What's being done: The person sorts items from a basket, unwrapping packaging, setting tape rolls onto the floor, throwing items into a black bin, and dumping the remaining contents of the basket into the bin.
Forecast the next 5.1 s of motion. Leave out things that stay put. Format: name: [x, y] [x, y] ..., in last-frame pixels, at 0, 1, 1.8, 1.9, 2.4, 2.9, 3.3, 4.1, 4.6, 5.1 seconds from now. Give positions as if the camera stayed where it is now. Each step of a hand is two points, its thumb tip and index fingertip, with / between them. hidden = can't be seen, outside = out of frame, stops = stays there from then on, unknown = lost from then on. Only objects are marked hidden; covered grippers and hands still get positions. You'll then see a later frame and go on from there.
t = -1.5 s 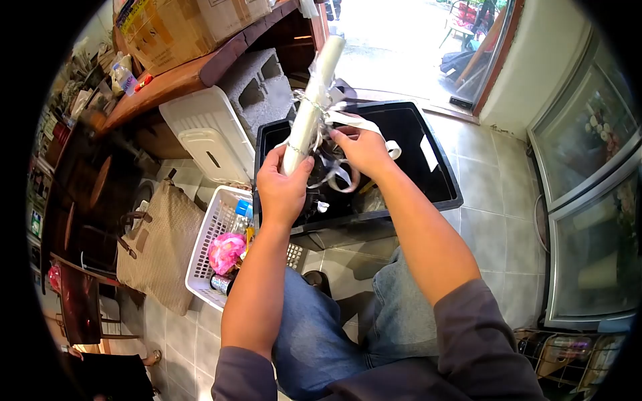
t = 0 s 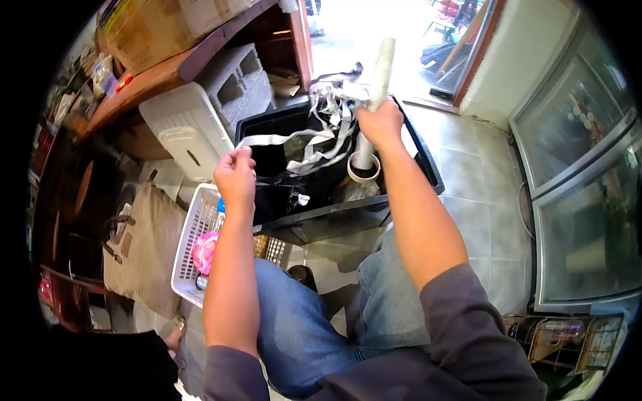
tangled white ribbon: [323, 125] [320, 180] [359, 157] [356, 153] [337, 163] [343, 175] [342, 174] [340, 180] stops
thin white tape ring: [363, 166] [228, 182] [346, 132] [348, 131] [304, 163] [260, 155] [245, 162] [246, 162] hidden hidden
left hand: [245, 148]/[249, 152] [212, 191]/[216, 190] [210, 197]/[212, 195] [202, 194]/[204, 190] [286, 165]/[283, 139] [257, 147]/[257, 144] [239, 164]/[240, 166] [256, 156]/[247, 164] [247, 252]/[237, 257] [246, 379]/[245, 378]
right hand: [356, 111]/[375, 106] [263, 163]/[267, 169] [361, 119]/[357, 122] [359, 121]/[354, 127] [316, 148]/[317, 154] [293, 129]/[295, 139] [270, 141]/[270, 149] [262, 158]/[264, 160] [300, 138]/[299, 122] [354, 85]/[369, 81]

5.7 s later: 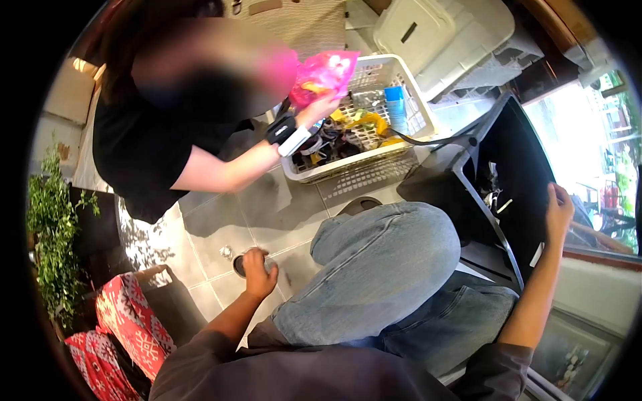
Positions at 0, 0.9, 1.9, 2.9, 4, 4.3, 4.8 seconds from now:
ribbon spool with pale-rimmed end: [251, 266] hidden [272, 277] stops
pink plastic bag: [321, 80] [321, 80] [352, 114] [448, 130] [500, 191] [507, 201] [507, 201]
silver holographic ribbon spool: [357, 130] [357, 130] [357, 130] [357, 130] [325, 113] [422, 137] [471, 136]
left hand: [273, 265]/[266, 252] [316, 212]/[309, 200] [349, 117]/[352, 115] [486, 169]/[459, 108] [339, 132]/[330, 101] [463, 186]/[466, 116] [463, 151]/[457, 162]
right hand: [551, 185]/[551, 185] [500, 233]/[502, 207] [496, 181]/[496, 170] [525, 150]/[504, 134] [526, 175]/[534, 158] [489, 185]/[509, 129] [509, 176]/[540, 145]

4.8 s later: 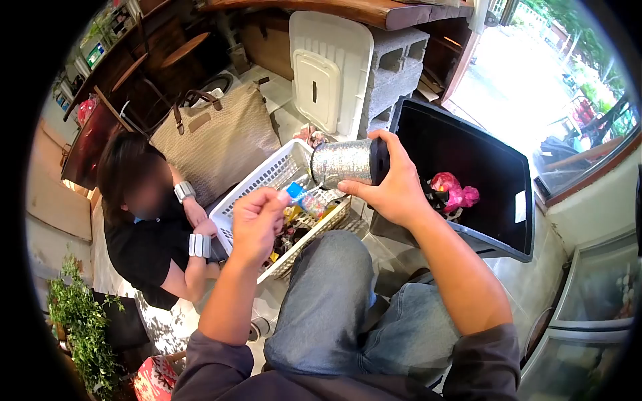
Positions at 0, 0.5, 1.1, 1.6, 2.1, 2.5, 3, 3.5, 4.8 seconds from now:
silver holographic ribbon spool: [349, 163] [388, 134] [341, 175] [238, 304] [251, 317] stops
silver ribbon spool with black ends: [244, 235] [244, 235] [244, 235] [244, 235] [244, 235] [241, 229] [236, 229] [226, 306] [236, 308]
left hand: [282, 193]/[284, 202] [243, 231]/[243, 242] [302, 214]/[292, 155] [242, 303]/[226, 293] [258, 324]/[242, 308] [255, 245]/[249, 228] [227, 232]/[227, 221] [224, 311]/[224, 311] [219, 334]/[210, 329]
right hand: [346, 184]/[374, 137] [377, 149]/[419, 124] [352, 171]/[363, 140] [335, 213]/[340, 187] [340, 200]/[344, 179] [345, 192]/[346, 177] [355, 189]/[358, 178] [355, 198]/[356, 181] [359, 140]/[367, 140]

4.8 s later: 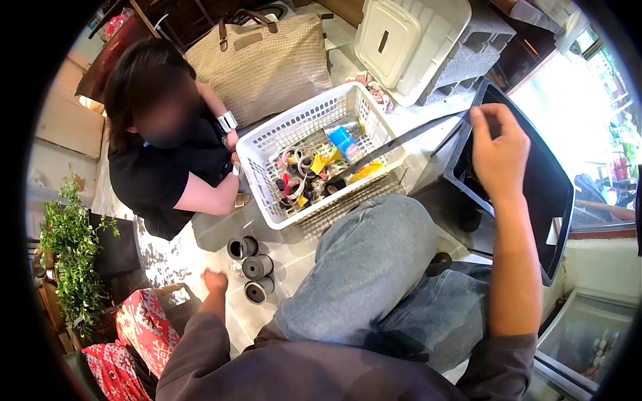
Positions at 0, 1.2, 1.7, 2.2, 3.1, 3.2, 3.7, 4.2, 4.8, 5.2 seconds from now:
black ribbon roll with cardboard end: [335, 185] [334, 183] [346, 126] [516, 127] [523, 144] [519, 137] [503, 120] [562, 44] hidden hidden
left hand: [217, 274]/[209, 267] [320, 185]/[319, 171] [337, 130]/[339, 113] [527, 120]/[561, 126] [544, 170]/[553, 146] [542, 148]/[545, 130] [513, 109]/[529, 112] [579, 41]/[571, 39] [442, 88]/[438, 87] [331, 173]/[330, 173]
right hand: [476, 111]/[481, 113] [480, 150]/[480, 147] [498, 206]/[503, 169] [531, 162]/[526, 150] [556, 193]/[580, 129] [567, 192]/[582, 131] [559, 168]/[557, 159] [469, 214]/[456, 191] [535, 184]/[544, 176] [496, 161]/[498, 146]

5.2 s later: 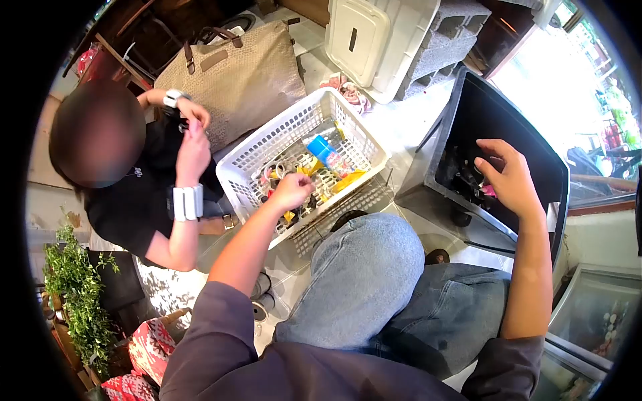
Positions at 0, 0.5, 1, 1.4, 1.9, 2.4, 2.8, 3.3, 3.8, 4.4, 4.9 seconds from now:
spray can with blue cap: [329, 156] [328, 157] [333, 84] [495, 180] [495, 180] [495, 180] [495, 180] [495, 180] [495, 180] [505, 195] [509, 202]
clear jar with yellow rim: [326, 135] [326, 135] [326, 135] [326, 135] [331, 148] [437, 73] [494, 188] stops
crumpled yellow ribbon: [346, 181] [346, 181] [346, 181] [346, 181] [346, 181] [346, 181] [353, 170] [329, 114] [518, 181] stops
left hand: [312, 188]/[311, 187] [336, 151]/[329, 159] [345, 86]/[319, 67] [347, 99]/[339, 91] [329, 168]/[313, 154] [414, 122]/[399, 63] [350, 178]/[347, 158] [326, 113]/[326, 112] [489, 130]/[495, 104] [328, 158]/[326, 145] [366, 134]/[367, 119]
right hand: [480, 161]/[482, 143] [479, 159]/[479, 145] [505, 135]/[513, 115] [585, 158]/[589, 143] [531, 141]/[532, 130] [548, 142]/[554, 125] [544, 147]/[549, 132] [512, 133]/[515, 122] [542, 157]/[542, 158] [483, 226]/[480, 224] [493, 206]/[497, 212]

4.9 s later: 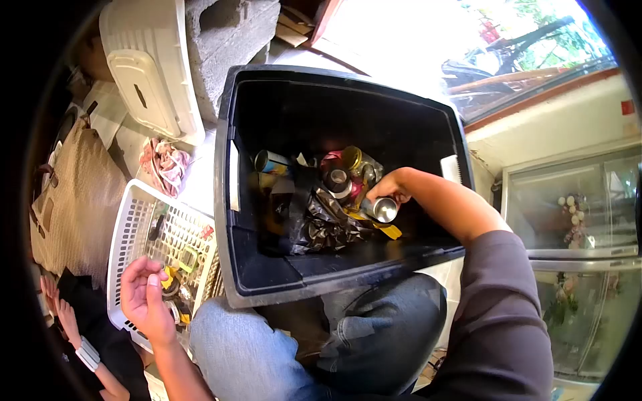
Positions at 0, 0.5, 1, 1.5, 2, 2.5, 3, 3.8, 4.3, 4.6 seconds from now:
spray can with blue cap: [379, 208] [401, 340] [136, 367] outside outside outside stops
spray can with blue cap: [273, 162] [273, 162] [274, 156] [278, 141] [297, 82] outside outside outside outside outside
left hand: [151, 277]/[142, 257] [253, 363]/[236, 303] [132, 382]/[107, 352] [165, 400]/outside outside outside outside outside outside [148, 397]/[132, 393]
right hand: [366, 205]/[375, 209] [461, 287]/[413, 244] [275, 177]/[277, 165] [286, 157]/[287, 143] [471, 109]/[416, 110] [140, 395]/[150, 386] [203, 376]/[186, 357] [212, 384]/[201, 350] unknown

